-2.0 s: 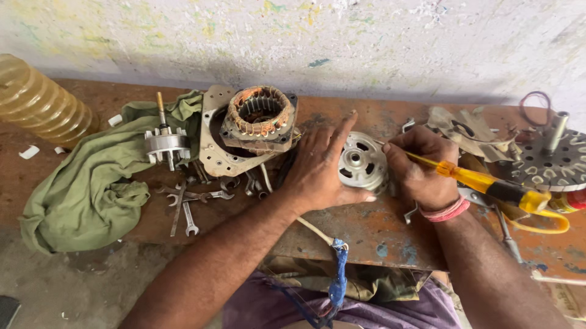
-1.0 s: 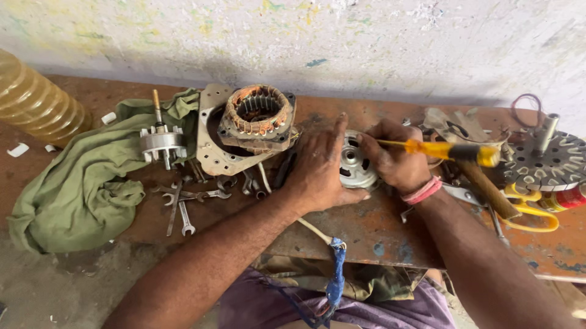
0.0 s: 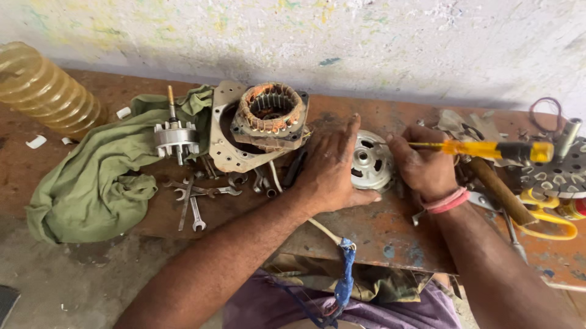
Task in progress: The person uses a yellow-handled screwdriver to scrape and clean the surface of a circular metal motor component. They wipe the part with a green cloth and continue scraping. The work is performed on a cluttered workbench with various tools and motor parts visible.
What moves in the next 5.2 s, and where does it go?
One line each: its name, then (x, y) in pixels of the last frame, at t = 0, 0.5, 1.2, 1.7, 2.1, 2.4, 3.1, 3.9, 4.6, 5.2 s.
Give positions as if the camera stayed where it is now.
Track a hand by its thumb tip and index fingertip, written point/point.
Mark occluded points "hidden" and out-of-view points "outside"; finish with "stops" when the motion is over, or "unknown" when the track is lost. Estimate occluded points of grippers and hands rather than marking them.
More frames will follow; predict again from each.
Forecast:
yellow-handled screwdriver: (469, 148) (456, 156) (466, 173) (464, 166) (445, 155) (437, 155) (449, 169) (443, 174) (432, 177) (437, 177)
left hand: (372, 199)/(351, 116) (372, 199)/(355, 117) (368, 206)/(363, 121) (382, 209)/(362, 118) (372, 204)/(359, 117) (374, 201)/(359, 118) (383, 198)/(358, 114) (381, 200)/(355, 115) stops
right hand: (390, 135)/(394, 151) (384, 137)/(389, 151) (396, 144)/(401, 155) (393, 145)/(397, 156) (377, 142)/(384, 152) (379, 144)/(389, 153) (382, 151)/(387, 150) (375, 153)/(382, 154) (379, 152)/(393, 158) (381, 154)/(392, 160)

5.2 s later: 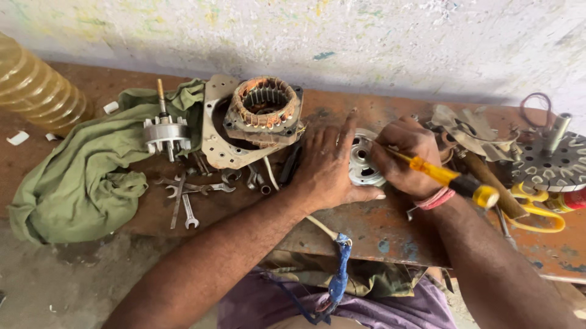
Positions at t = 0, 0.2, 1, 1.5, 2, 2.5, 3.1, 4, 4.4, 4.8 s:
yellow-handled screwdriver: (435, 173) (435, 177) (455, 167) (474, 161) (458, 163) (477, 174) (460, 190) (452, 189) (440, 184) (450, 177)
right hand: (379, 150)/(390, 156) (378, 148)/(389, 154) (382, 159)/(386, 161) (388, 154)/(395, 156) (386, 162)/(390, 161) (387, 161)/(403, 163) (388, 162)/(403, 165) (385, 155)/(395, 164) (384, 158)/(395, 160) (385, 154)/(391, 160)

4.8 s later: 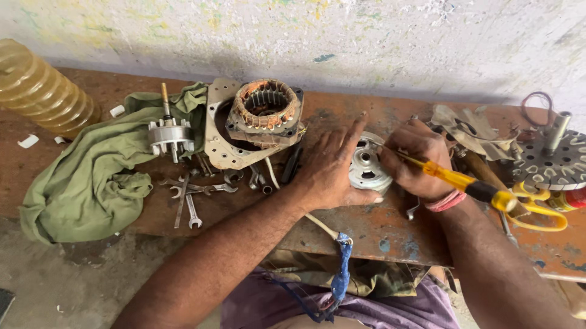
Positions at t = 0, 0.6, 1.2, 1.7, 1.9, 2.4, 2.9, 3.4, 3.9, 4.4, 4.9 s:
yellow-handled screwdriver: (449, 176) (509, 205) (512, 196) (497, 178) (495, 169) (500, 144) (433, 185) (459, 176) (457, 195) (450, 206) (443, 200)
round silver motor end cover: (366, 163) (380, 146) (372, 137) (366, 157) (371, 168) (366, 166) (361, 159) stops
left hand: (374, 205)/(359, 117) (377, 143)/(346, 114) (386, 152)/(339, 106) (384, 194)/(360, 119) (379, 165)/(385, 129) (385, 135)/(365, 131) (371, 202)/(360, 111) (372, 199)/(360, 114) stops
right hand: (385, 154)/(390, 160) (457, 129)/(458, 143) (452, 127)/(447, 134) (413, 144)/(409, 144) (401, 151)/(401, 159) (426, 137)/(418, 133) (386, 165)/(387, 160) (395, 156)/(395, 151) (395, 179)/(395, 171) (390, 175)/(391, 167) (390, 176)/(395, 171)

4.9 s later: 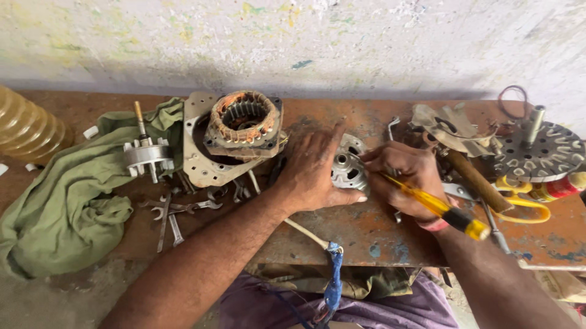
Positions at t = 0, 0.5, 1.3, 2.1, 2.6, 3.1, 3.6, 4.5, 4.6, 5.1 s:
yellow-handled screwdriver: (428, 200) (441, 195) (420, 188) (411, 189) (408, 190) (412, 193) (409, 193) (408, 196) (417, 195) (415, 201)
right hand: (374, 179)/(378, 174) (375, 171)/(376, 168) (370, 171)/(372, 166) (366, 159)/(369, 162) (365, 159)/(368, 159) (366, 160)/(372, 161) (363, 161)/(369, 159) (365, 165)/(367, 163) (367, 165)/(368, 161) (366, 167)/(368, 166)

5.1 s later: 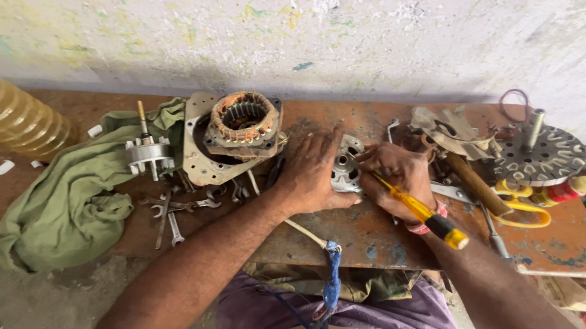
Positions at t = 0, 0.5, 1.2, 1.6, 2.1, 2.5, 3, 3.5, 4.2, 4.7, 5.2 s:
yellow-handled screwdriver: (411, 203) (405, 195) (408, 190) (447, 187) (435, 193) (419, 183) (427, 175) (441, 177) (446, 177) (424, 170) (428, 169)
right hand: (363, 170)/(365, 168) (362, 168)/(365, 167) (366, 159)/(369, 162) (386, 150)/(390, 145) (374, 162)/(378, 159) (362, 157)/(368, 151) (367, 151)/(371, 150) (369, 149)/(376, 149) (372, 145)/(377, 150) (361, 156)/(366, 155) (364, 155)/(368, 150)

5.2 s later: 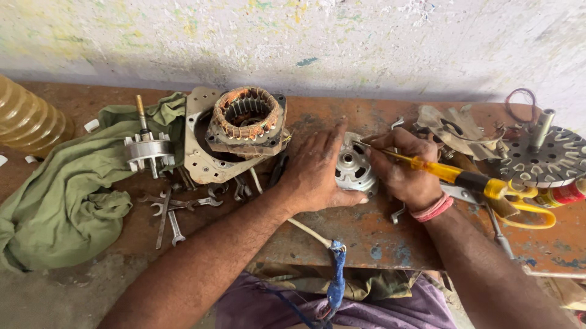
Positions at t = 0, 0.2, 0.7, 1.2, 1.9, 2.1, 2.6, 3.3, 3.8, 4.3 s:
yellow-handled screwdriver: (437, 169) (433, 175) (440, 175) (435, 175) (436, 172) (435, 179) (431, 183) (445, 179) (422, 183) (446, 189)
left hand: (359, 202)/(339, 122) (360, 201)/(339, 121) (361, 201)/(340, 120) (359, 202)/(338, 122) (357, 203)/(337, 122) (358, 202)/(338, 121) (357, 202)/(337, 122) (352, 207)/(345, 118) stops
right hand: (371, 154)/(375, 148) (370, 156)/(373, 154) (373, 156)/(376, 154) (372, 153)/(376, 151) (372, 155)/(377, 156) (362, 165)/(367, 160) (365, 166)/(370, 160) (370, 170)/(372, 167) (368, 164)/(372, 166) (367, 167)/(366, 163)

